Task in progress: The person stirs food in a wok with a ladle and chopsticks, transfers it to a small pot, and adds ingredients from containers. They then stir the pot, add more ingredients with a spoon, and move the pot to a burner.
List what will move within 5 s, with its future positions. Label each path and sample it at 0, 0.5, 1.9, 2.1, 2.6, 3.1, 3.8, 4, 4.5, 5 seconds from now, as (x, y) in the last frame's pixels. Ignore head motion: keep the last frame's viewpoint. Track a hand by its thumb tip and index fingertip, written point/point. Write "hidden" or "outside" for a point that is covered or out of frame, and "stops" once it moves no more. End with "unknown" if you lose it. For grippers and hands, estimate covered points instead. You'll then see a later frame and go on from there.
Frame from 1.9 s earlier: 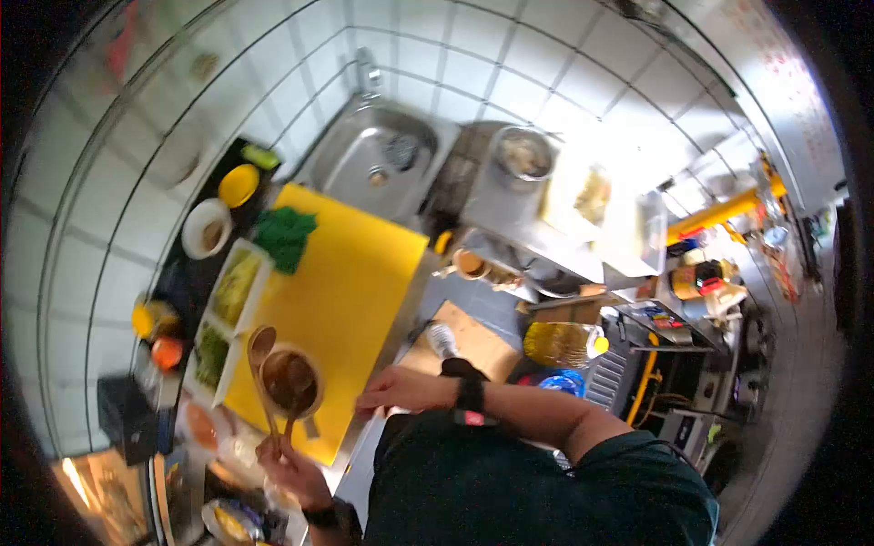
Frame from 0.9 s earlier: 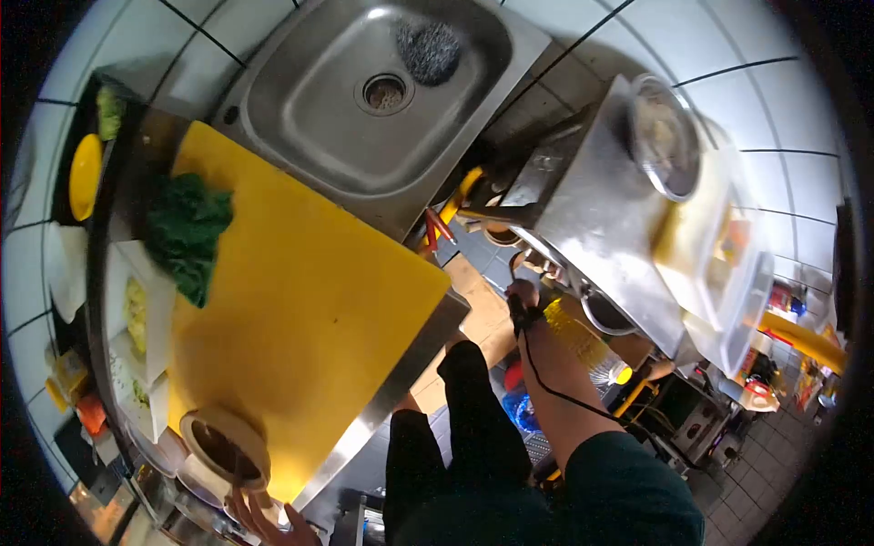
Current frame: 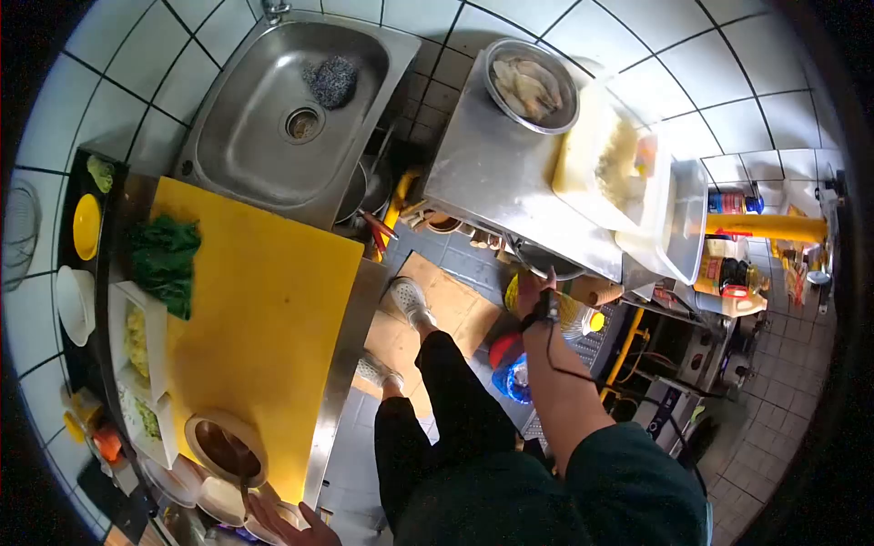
large steel mixing bowl: (546, 259) (523, 284) (721, 506) (732, 518) hidden hidden (638, 453) (557, 429) (482, 360) (484, 323)
long steel ladle: hidden (511, 270) (649, 346) (660, 346) (665, 378) (637, 385) (546, 359) (478, 369) (483, 291) (483, 291)
left hand: (297, 502)/(258, 493) (357, 503)/(334, 483) (664, 520)/(670, 508) (672, 530)/(678, 518) (665, 545)/(668, 535) (649, 537)/(652, 528) (561, 496)/(572, 484) (500, 483)/(514, 469) (423, 456)/(408, 438) (415, 467)/(396, 452)
right hand: (548, 270)/(538, 262) (503, 339)/(509, 334) (694, 531)/(690, 538) (701, 541)/outside outside outside (645, 477)/(644, 474) (577, 451)/(575, 447) (502, 396)/(503, 390) (503, 361)/(505, 359)

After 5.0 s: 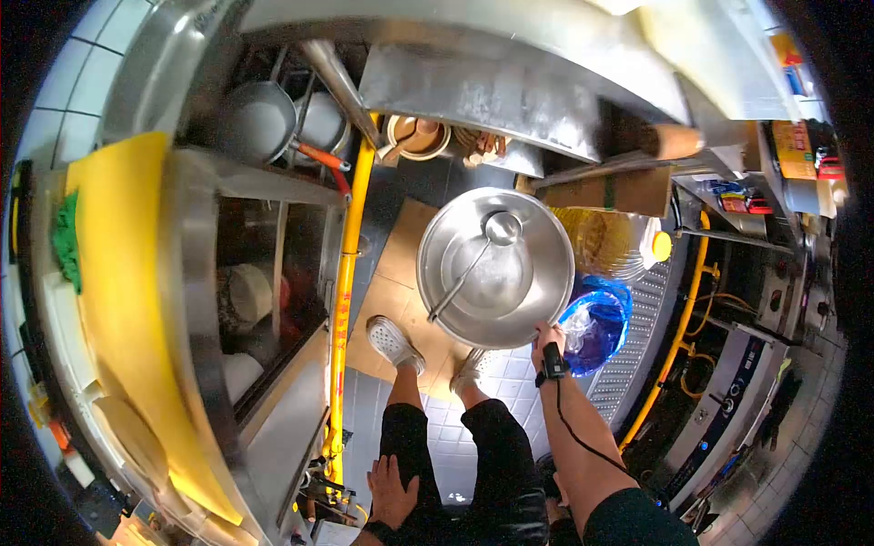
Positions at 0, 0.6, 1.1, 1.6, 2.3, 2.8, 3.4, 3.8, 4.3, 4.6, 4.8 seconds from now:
large steel mixing bowl: (496, 268) (481, 226) (473, 236) stops
left hand: (416, 481)/(390, 459) (414, 475)/(383, 449) (415, 480)/(397, 459) (253, 539)/(243, 503) outside outside outside outside outside stops
right hand: (537, 322)/(539, 319) (491, 284)/(493, 279) (511, 458)/(514, 441) (539, 399)/(515, 364) (141, 483)/(133, 477) (127, 478)/(115, 464) outside outside outside outside/(317, 538) (323, 545)/(323, 531)

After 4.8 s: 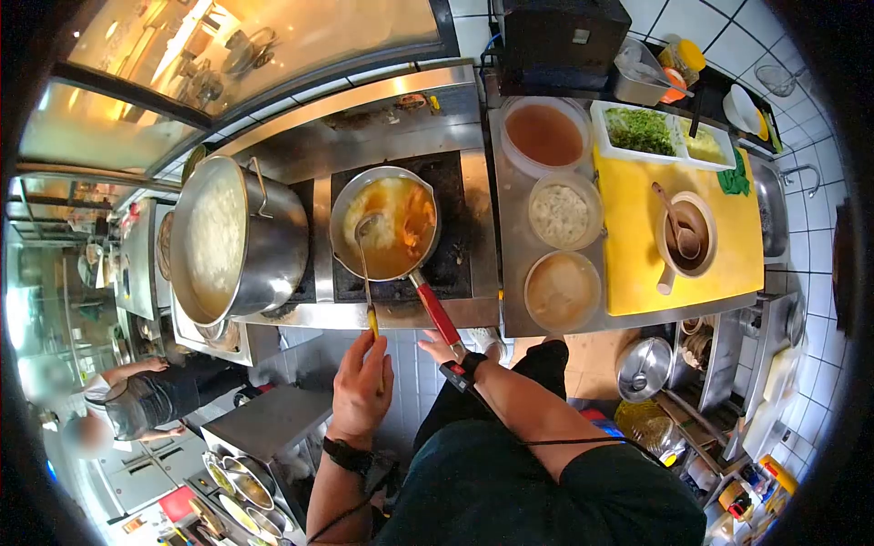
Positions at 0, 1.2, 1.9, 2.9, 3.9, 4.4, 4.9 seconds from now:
yellow-handled ladle: (366, 277) (364, 277) (364, 303) (364, 310) (385, 305) (361, 270) (381, 293)
left hand: (386, 361)/(384, 340) (373, 363)/(372, 341) (348, 366)/(345, 356) (345, 384)/(342, 371) (373, 398)/(372, 383) (366, 350)/(367, 334) (387, 382)/(393, 365)
right hand: (416, 344)/(422, 334) (442, 330)/(437, 329) (439, 332)/(436, 334) (443, 330)/(439, 331) (444, 336)/(438, 329) (442, 335)/(439, 334) (463, 357)/(457, 337)

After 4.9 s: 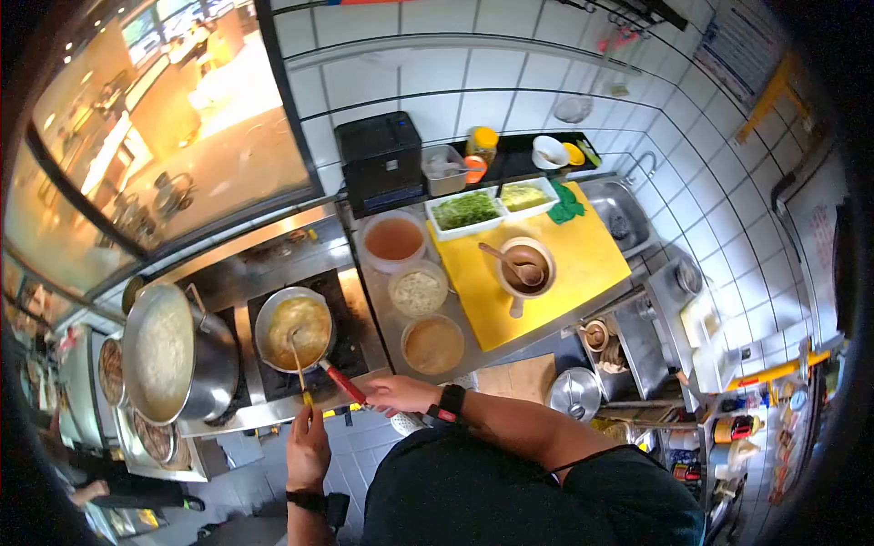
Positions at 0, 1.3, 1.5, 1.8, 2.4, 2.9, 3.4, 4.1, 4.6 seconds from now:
yellow-handled ladle: (299, 371) (307, 340) (310, 336) (320, 331) (535, 193) (543, 203) (537, 196) (462, 255) (314, 338)
left hand: (317, 428)/(317, 412) (327, 381)/(317, 374) (342, 383)/(331, 375) (345, 380)/(334, 368) (532, 239)/(536, 224) (541, 243)/(544, 231) (530, 215)/(529, 207) (439, 300)/(435, 295) (365, 380)/(356, 366)
right hand: (368, 401)/(362, 393) (507, 193)/(502, 174) (497, 190)/(494, 175) (508, 186)/(508, 173) (549, 213)/(549, 209) (552, 214)/(552, 214) (553, 213)/(551, 210) (567, 231)/(567, 219) (560, 222)/(559, 207)

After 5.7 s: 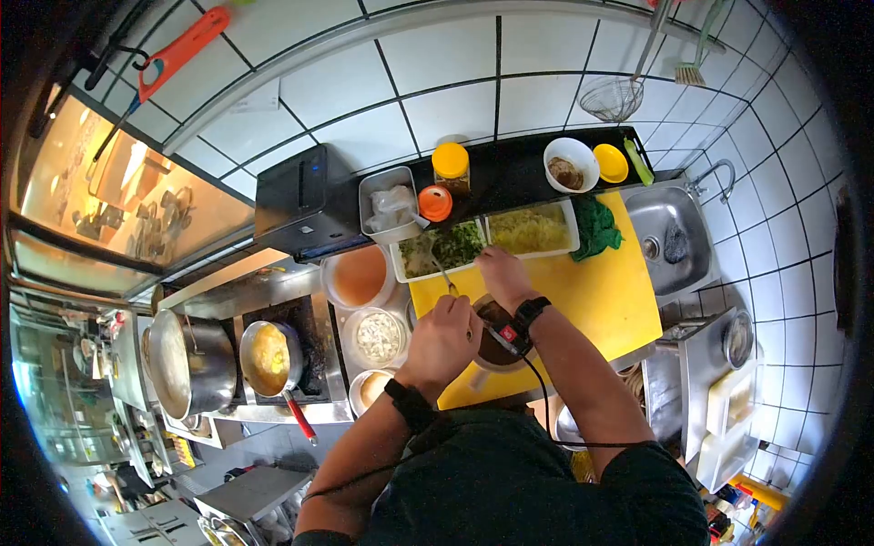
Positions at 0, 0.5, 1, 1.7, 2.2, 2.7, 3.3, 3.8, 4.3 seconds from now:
yellow-handled ladle: (442, 273) (403, 281) (378, 290) (260, 392) (244, 388) (247, 419) (240, 416) (263, 411) (255, 411)
left hand: (474, 315)/(467, 315) (368, 290)/(379, 287) (331, 308)/(343, 303) (232, 441)/(238, 430) (272, 430)/(265, 416) (261, 459)/(258, 448) (266, 466)/(260, 455) (285, 450)/(283, 439) (277, 443)/(273, 434)
right hand: (485, 269)/(482, 266) (491, 272)/(483, 265) (522, 294)/(517, 283) (548, 322)/(545, 311) (517, 356)/(515, 343) (509, 381)/(507, 367) (528, 374)/(524, 361) (531, 356)/(530, 344) (541, 343)/(541, 329)

